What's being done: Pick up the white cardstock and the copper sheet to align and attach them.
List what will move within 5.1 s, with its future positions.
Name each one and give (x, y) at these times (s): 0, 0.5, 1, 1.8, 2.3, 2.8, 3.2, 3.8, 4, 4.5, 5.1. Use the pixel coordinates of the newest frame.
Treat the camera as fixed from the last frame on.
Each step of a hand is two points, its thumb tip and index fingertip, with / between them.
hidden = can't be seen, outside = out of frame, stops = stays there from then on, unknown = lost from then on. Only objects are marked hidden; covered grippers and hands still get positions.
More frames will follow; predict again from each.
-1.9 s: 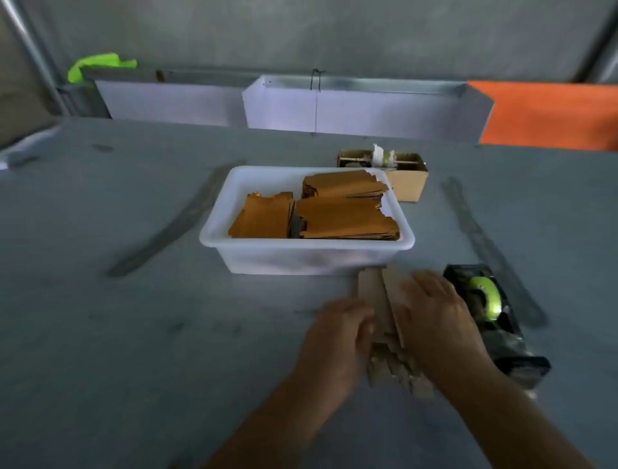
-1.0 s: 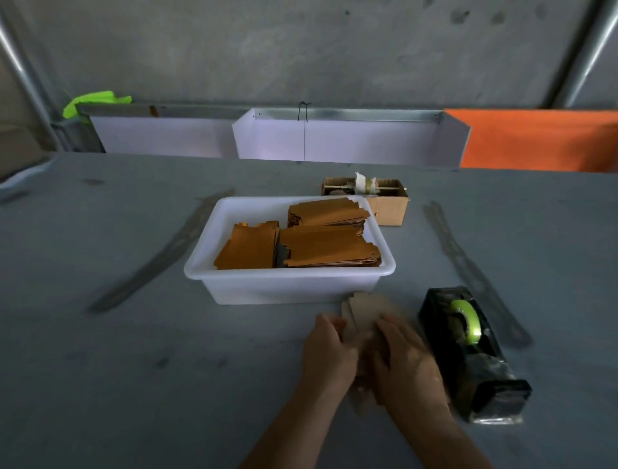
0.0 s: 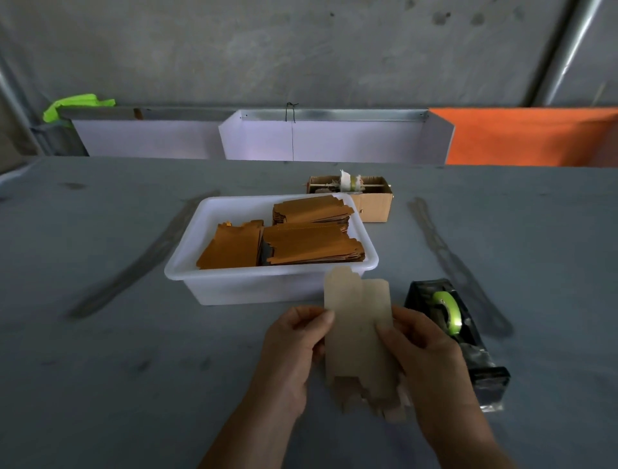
copper and white box blank: (358, 332) (360, 324) (347, 324) (340, 332) (334, 329) (341, 320) (364, 361) (379, 372) (380, 374) (392, 343) (401, 399)
left hand: (332, 314)/(334, 317) (344, 322)/(343, 313) (377, 330)/(355, 307) (357, 325)/(344, 305) (349, 321)/(347, 323) (353, 317)/(372, 327) (377, 355)/(387, 355) (375, 345)/(388, 343) (373, 340)/(384, 325) (392, 398)/(384, 392) (390, 386)/(401, 395)
right hand: (377, 324)/(379, 309) (386, 329)/(377, 323) (376, 339)/(362, 334) (359, 342)/(362, 339) (351, 352)/(356, 326) (342, 364)/(343, 304) (372, 335)/(360, 317) (384, 341)/(366, 329) (386, 340)/(368, 325) (377, 337)/(364, 338) (389, 353)/(378, 356)

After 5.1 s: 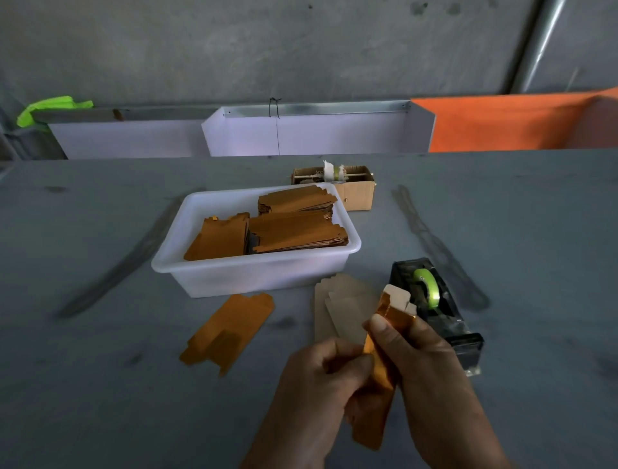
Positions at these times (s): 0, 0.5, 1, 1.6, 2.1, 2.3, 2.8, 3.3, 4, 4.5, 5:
copper and white box blank: (381, 366) (390, 364) (406, 367) (410, 355) (433, 353) (427, 356) (426, 354) (444, 358) (444, 370) (441, 370) (443, 356)
left hand: (371, 355)/(381, 361) (380, 355)/(388, 366) (396, 354)/(401, 365) (398, 342)/(409, 353) (422, 349)/(441, 363) (417, 353)/(435, 369) (416, 350)/(424, 362) (437, 348)/(443, 358) (439, 367)/(443, 368) (436, 371)/(450, 374) (426, 361)/(446, 379)
right hand: (369, 324)/(360, 328) (463, 320)/(456, 327) (428, 348)/(432, 337) (435, 338)/(431, 347) (439, 337)/(431, 344) (448, 334)/(441, 339) (445, 365)/(441, 378) (443, 363)/(445, 379) (451, 373)/(437, 361) (441, 370)/(459, 346) (426, 364)/(453, 356)

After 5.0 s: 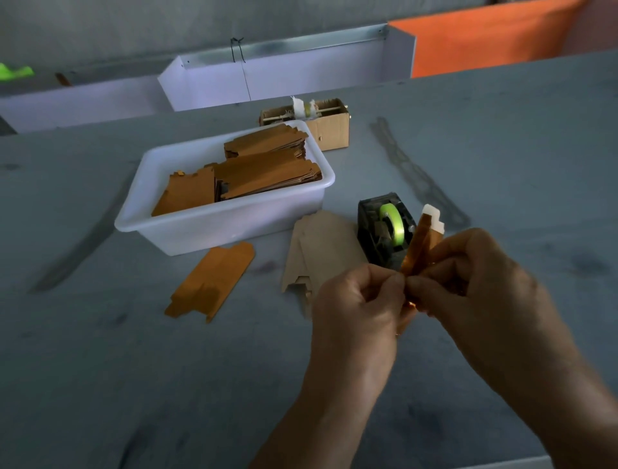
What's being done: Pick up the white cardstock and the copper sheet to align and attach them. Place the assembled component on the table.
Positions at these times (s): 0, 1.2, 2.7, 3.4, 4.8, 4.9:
copper and white box blank: (417, 266) (400, 266) (424, 202) stops
copper and white box blank: hidden (325, 235) (334, 258) (346, 271) (367, 304) (372, 302)
left hand: (401, 274)/(420, 286) (380, 262)/(385, 260) (318, 259)/(315, 269) (369, 271)/(352, 260) (370, 281)/(372, 275) (367, 280)/(376, 284)
right hand: (401, 276)/(426, 264) (399, 266)/(383, 253) (450, 230)/(446, 204) (358, 301)/(354, 299) (369, 289)/(346, 282) (376, 285)/(355, 281)

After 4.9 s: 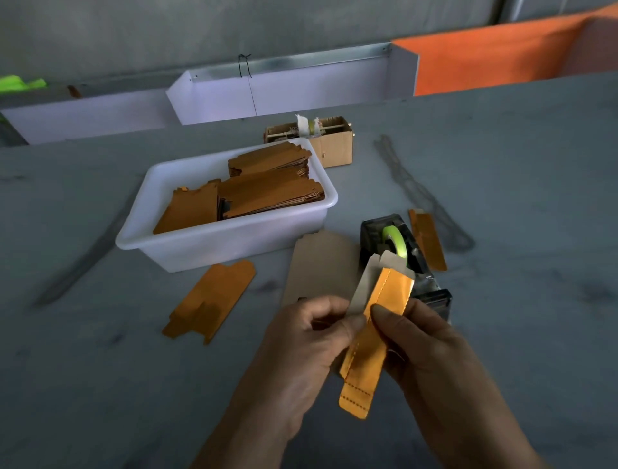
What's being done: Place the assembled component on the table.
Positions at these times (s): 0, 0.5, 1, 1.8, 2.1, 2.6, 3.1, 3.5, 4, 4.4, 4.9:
copper and white box blank: (374, 334) (389, 311) (397, 307) (389, 327) (388, 322) (406, 313) (422, 314) (422, 316) (427, 312) (420, 321) (418, 324)
left hand: (369, 310)/(378, 315) (385, 362)/(377, 305) (394, 325)/(403, 311) (382, 314)/(387, 326) (381, 310)/(391, 319) (397, 303)/(407, 306) (413, 298)/(419, 305) (418, 297)/(421, 304) (426, 308)/(426, 306) (419, 312)/(427, 314) (418, 305)/(428, 315)
right hand: (378, 316)/(356, 310) (368, 311)/(360, 311) (371, 307)/(359, 317) (419, 280)/(418, 291) (411, 284)/(409, 292) (433, 292)/(427, 303) (421, 307)/(421, 317) (430, 310)/(430, 317) (455, 321)/(432, 309) (422, 312)/(420, 254) (413, 311)/(426, 269)

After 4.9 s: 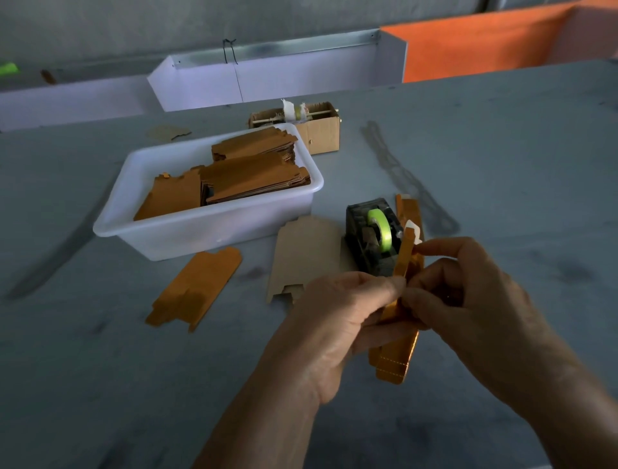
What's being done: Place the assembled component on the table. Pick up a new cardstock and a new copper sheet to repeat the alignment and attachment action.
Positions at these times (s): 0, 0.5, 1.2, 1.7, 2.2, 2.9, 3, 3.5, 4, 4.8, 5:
copper and white box blank: (401, 302) (399, 292) (403, 285) (427, 223) (418, 219) stops
copper and white box blank: (306, 253) (306, 253) (306, 253) (315, 258) (309, 253) (314, 260) (315, 261) (332, 294) (338, 284) (363, 338) (364, 332)
left hand: (402, 284)/(412, 294) (386, 288)/(399, 303) (379, 283)/(380, 292) (307, 259)/(281, 255) (294, 260)/(296, 257) (295, 272)/(305, 279) (309, 280)/(315, 284) (338, 300)/(332, 281) (352, 296)/(352, 292) (364, 312)/(369, 309) (359, 305)/(372, 304)
right hand: (397, 290)/(409, 248) (384, 295)/(421, 273) (396, 272)/(395, 242) (420, 213)/(433, 196) (475, 195)/(476, 175) (359, 286)/(356, 248) (354, 284)/(356, 259) (348, 316)/(344, 313) (333, 326)/(347, 274) (371, 309)/(351, 301) (373, 309)/(354, 296)

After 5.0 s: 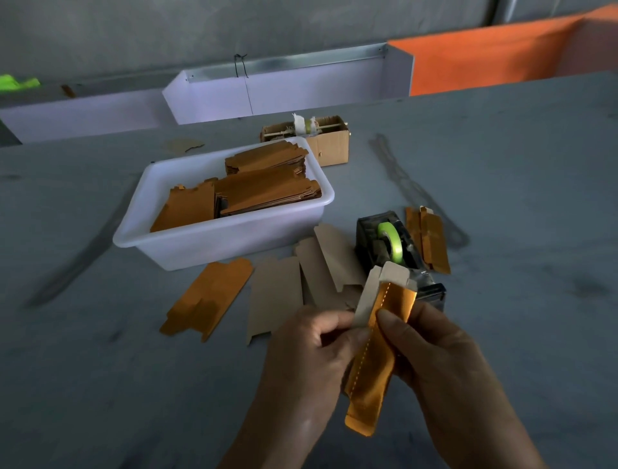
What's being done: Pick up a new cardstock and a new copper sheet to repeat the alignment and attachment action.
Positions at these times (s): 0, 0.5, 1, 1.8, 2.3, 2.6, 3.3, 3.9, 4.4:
copper and white box blank: (378, 346) (391, 305) (387, 329) (384, 297) (398, 296) (397, 297) (413, 290) (413, 300) (411, 309)
left hand: (371, 319)/(384, 318) (372, 392)/(367, 323) (369, 338)/(366, 315) (372, 289)/(381, 292) (383, 289)/(393, 289) (381, 290)/(389, 297) (402, 275)/(410, 280) (412, 297)/(415, 296) (414, 303)/(417, 304)
right hand: (385, 323)/(366, 310) (363, 320)/(361, 313) (381, 321)/(368, 320) (406, 277)/(404, 285) (432, 270)/(416, 278) (426, 293)/(423, 303) (429, 304)/(430, 311) (429, 303)/(404, 289) (407, 301)/(424, 271)

